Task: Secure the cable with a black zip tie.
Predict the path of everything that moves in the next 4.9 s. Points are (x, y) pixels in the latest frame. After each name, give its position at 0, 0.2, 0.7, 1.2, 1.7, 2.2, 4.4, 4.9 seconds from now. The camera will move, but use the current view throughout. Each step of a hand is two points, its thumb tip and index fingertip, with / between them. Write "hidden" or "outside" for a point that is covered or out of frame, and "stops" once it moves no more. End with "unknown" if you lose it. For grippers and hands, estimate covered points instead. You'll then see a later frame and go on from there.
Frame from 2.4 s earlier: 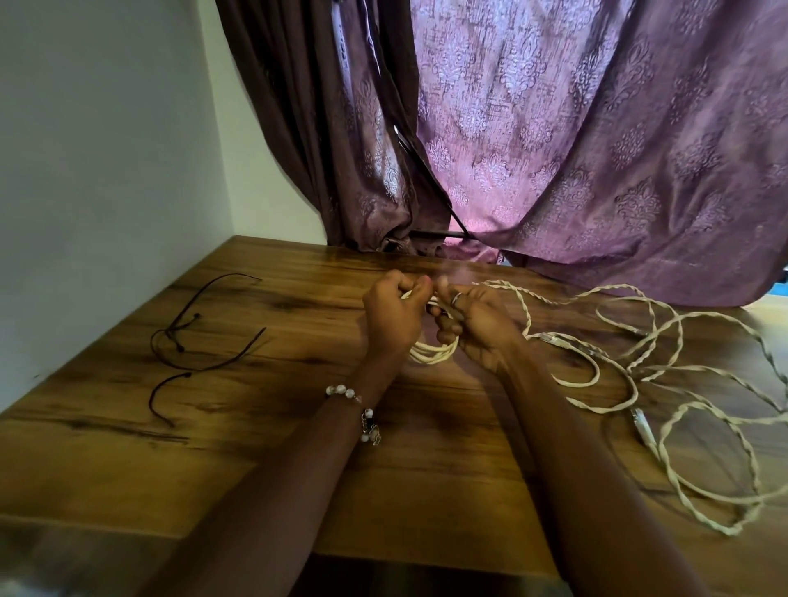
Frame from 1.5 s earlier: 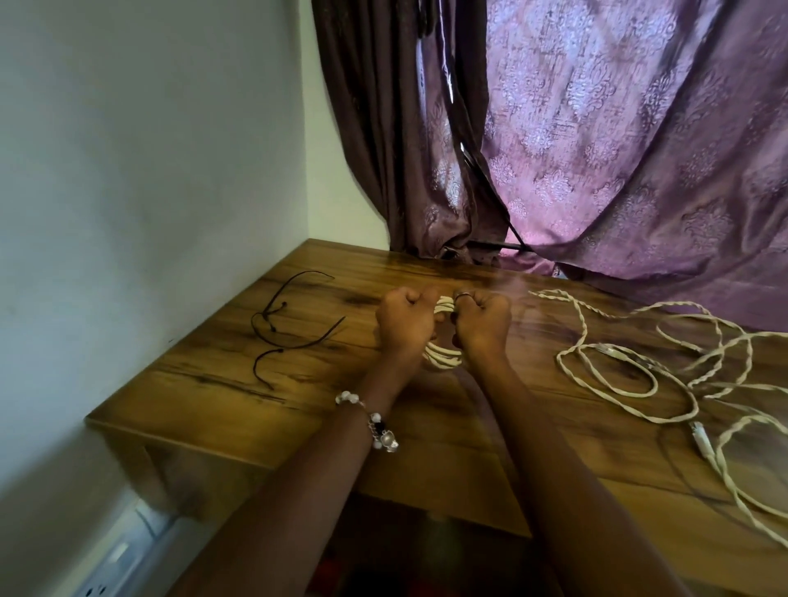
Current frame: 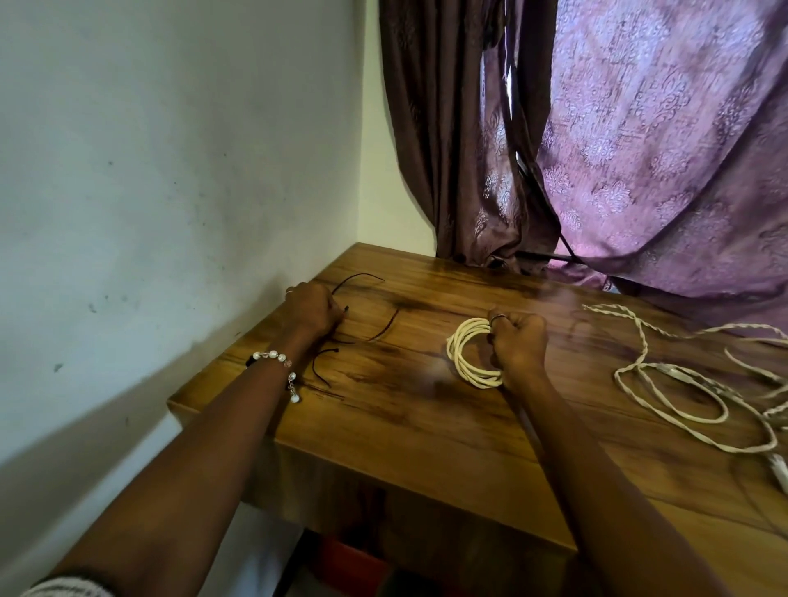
coiled white cable: (475, 352) (473, 353) (477, 352) (530, 336) (540, 330) (533, 330) (538, 340) (544, 335)
black zip tie: (345, 342) (346, 353) (381, 290) (503, 356) hidden hidden (553, 297) (548, 296)
black zip tie: (343, 282) (346, 281) (355, 298) (444, 350) stops
left hand: (344, 307)/(335, 315) (345, 307)/(331, 315) (379, 245)/(385, 253) (520, 312)/(512, 302) (548, 315)/(527, 308) (536, 316)/(522, 311) (530, 297)/(535, 308) (524, 296)/(529, 307)
right hand: (492, 310)/(489, 333) (490, 312)/(484, 333) (497, 316)/(487, 334) (557, 294)/(551, 325) (565, 288)/(550, 319) (547, 298)/(547, 315) (558, 314)/(567, 307) (565, 317)/(572, 310)

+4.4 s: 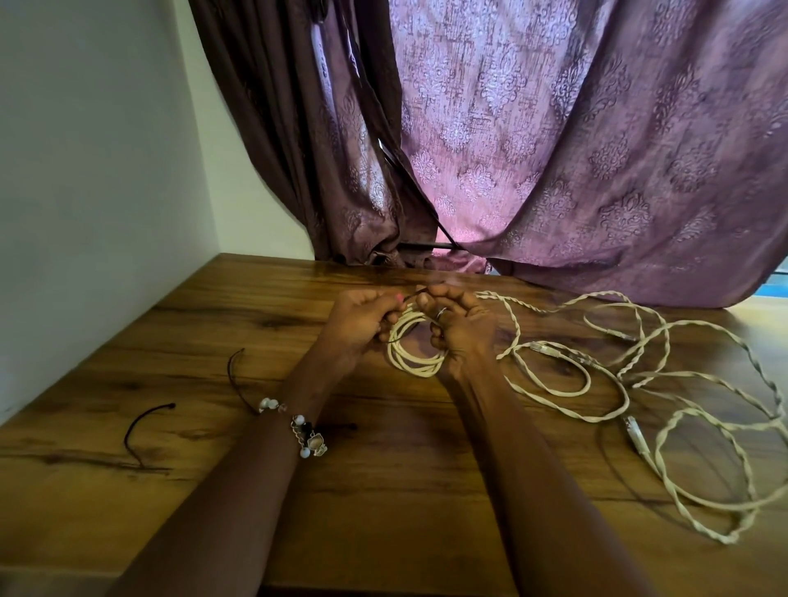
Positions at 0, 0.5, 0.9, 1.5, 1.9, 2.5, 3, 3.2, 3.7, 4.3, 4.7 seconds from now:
coiled white cable: (416, 341) (419, 336) (414, 338) (413, 349) (421, 354) (419, 380) (420, 372) (415, 372) (411, 385) (407, 370) (396, 366)
black zip tie: (419, 295) (412, 295) (408, 299) (409, 330) (411, 348) (404, 364) (407, 358) (401, 340) (371, 324) (396, 337) (377, 321)
left hand: (399, 296)/(403, 309) (393, 297)/(398, 309) (397, 294)/(397, 307) (405, 300)/(406, 311) (403, 287)/(396, 298) (362, 271)/(369, 275) (404, 306)/(401, 314) (386, 289)/(390, 300) (305, 276)/(313, 289) (388, 295)/(394, 302) (362, 283)/(379, 291)
right hand: (432, 310)/(439, 301) (438, 313)/(442, 306) (431, 313)/(435, 303) (412, 304)/(424, 287) (412, 311)/(416, 297) (398, 338)/(392, 326) (400, 327)/(413, 307) (398, 316)/(403, 308) (383, 340)/(389, 325) (390, 325)/(394, 335) (379, 329)/(383, 337)

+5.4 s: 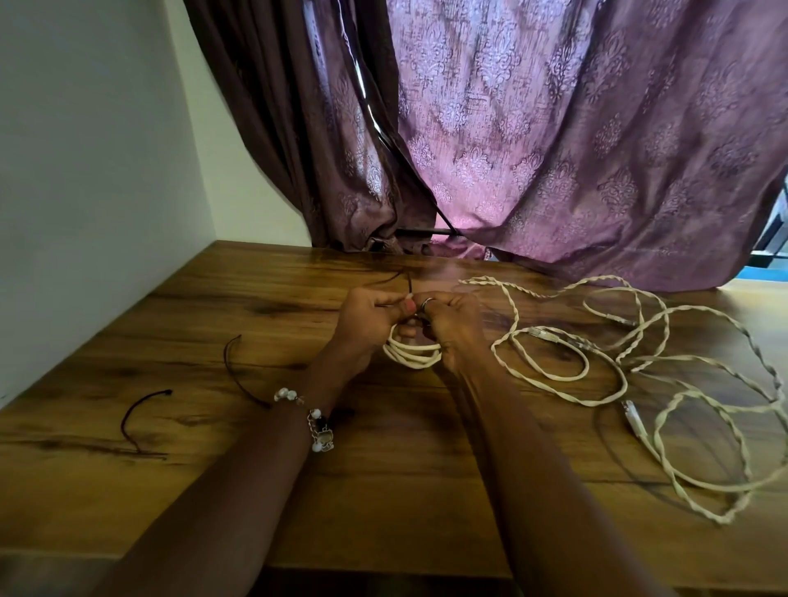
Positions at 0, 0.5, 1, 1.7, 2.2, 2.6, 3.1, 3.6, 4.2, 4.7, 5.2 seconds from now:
coiled white cable: (411, 342) (408, 346) (412, 358) (398, 334) (381, 335) (410, 333) (420, 335) (427, 342) (409, 331) (396, 326) (416, 326)
black zip tie: (409, 286) (422, 279) (449, 266) (408, 278) (379, 296) (395, 340) (419, 310) (437, 287) (415, 281) (387, 304) (409, 292)
left hand: (412, 305)/(414, 301) (417, 306)/(413, 307) (422, 316)/(427, 321) (388, 307)/(393, 301) (389, 303)/(387, 301) (421, 308)/(415, 294) (428, 305)/(425, 293) (428, 312)/(424, 307) (407, 299)/(410, 287) (397, 303)/(398, 289) (411, 299)/(410, 286)
right hand: (420, 303)/(409, 305) (413, 301)/(409, 300) (441, 281)/(442, 274) (409, 288)/(407, 279) (392, 328)/(384, 305) (430, 299)/(412, 307) (436, 313)/(420, 312) (435, 299)/(437, 289) (414, 296)/(414, 285) (396, 332)/(390, 314) (439, 285)/(410, 308)

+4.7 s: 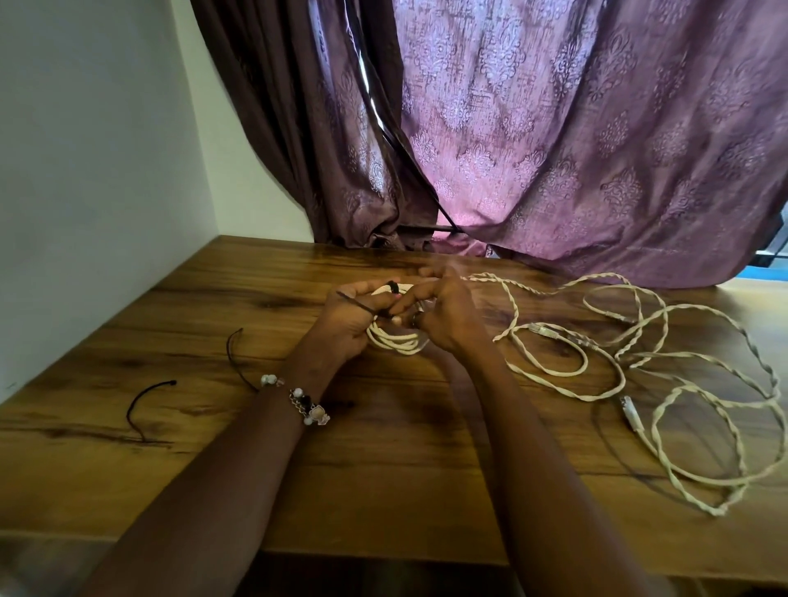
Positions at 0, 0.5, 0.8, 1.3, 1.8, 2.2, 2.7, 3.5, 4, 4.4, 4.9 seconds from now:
coiled white cable: (396, 321) (416, 321) (419, 321) (428, 333) (416, 335) (397, 322) (392, 326) (410, 321) (416, 324) (408, 325) (406, 329)
black zip tie: (388, 299) (410, 287) (416, 285) (441, 293) (428, 288) (402, 285) (391, 285) (413, 287) (420, 287) (417, 285) (416, 293)
left hand: (398, 299)/(399, 285) (412, 294)/(411, 281) (412, 292)/(412, 278) (434, 310)/(430, 295) (423, 307)/(423, 304) (396, 297)/(396, 287) (402, 294)/(403, 294) (411, 292)/(416, 279) (421, 298)/(420, 280) (416, 301)/(418, 278) (416, 308)/(414, 286)
right hand: (397, 327)/(391, 309) (440, 281)/(411, 303) (438, 296)/(418, 297) (437, 300)/(441, 291) (434, 294)/(428, 287) (393, 300)/(393, 289) (395, 320)/(391, 306) (425, 312)/(412, 304) (439, 302)/(428, 288) (434, 290)/(428, 274) (425, 301)/(425, 288)

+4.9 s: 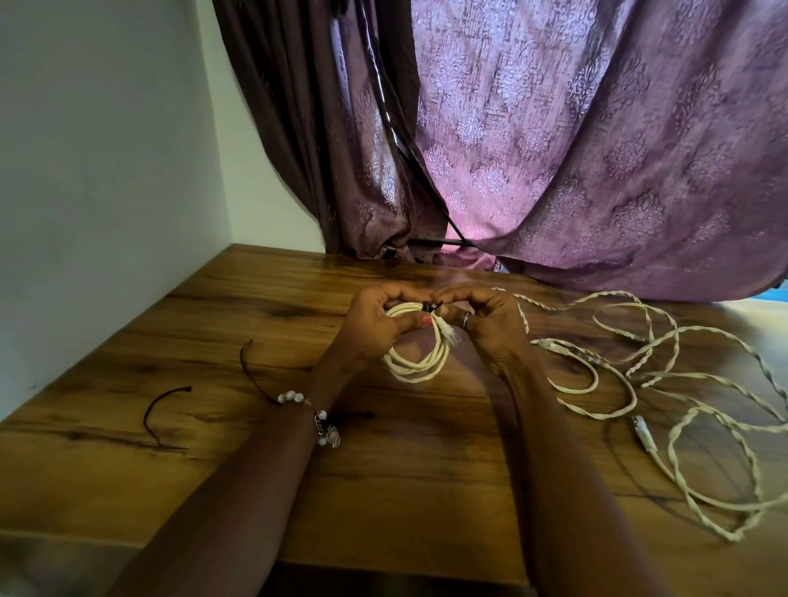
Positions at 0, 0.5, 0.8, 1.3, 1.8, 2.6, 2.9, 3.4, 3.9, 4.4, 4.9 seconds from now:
right hand: (438, 314)/(438, 302) (462, 308)/(445, 295) (441, 312)/(433, 297) (449, 313)/(435, 302) (447, 321)/(427, 310) (445, 314)/(437, 278) (453, 316)/(436, 295) (459, 319)/(439, 312) (450, 316)/(433, 295) (442, 312)/(442, 295) (456, 311)/(459, 283)

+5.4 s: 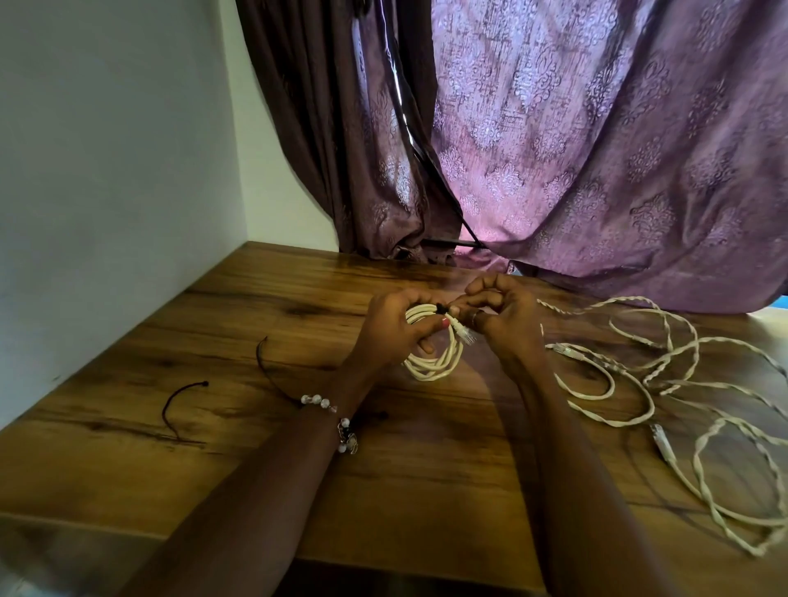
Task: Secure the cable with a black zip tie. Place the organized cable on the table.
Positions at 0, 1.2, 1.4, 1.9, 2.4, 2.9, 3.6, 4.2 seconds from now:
coiled white cable: (435, 342) (437, 338) (435, 341) (437, 341) (441, 342) (443, 343) (544, 333) outside
black zip tie: (442, 309) (443, 305) (443, 309) (445, 309) (447, 312) (447, 308) (535, 300) outside
left hand: (445, 318)/(440, 305) (447, 321)/(438, 303) (446, 322)/(432, 308) (455, 320)/(442, 303) (456, 323)/(443, 307) (451, 323)/(443, 307) (505, 287)/(517, 289) (751, 395)/(761, 406)
right hand: (454, 312)/(467, 293) (462, 313)/(452, 306) (451, 312)/(447, 315) (449, 308)/(436, 302) (455, 315)/(441, 309) (456, 308)/(449, 304) (557, 334)/(559, 321) outside

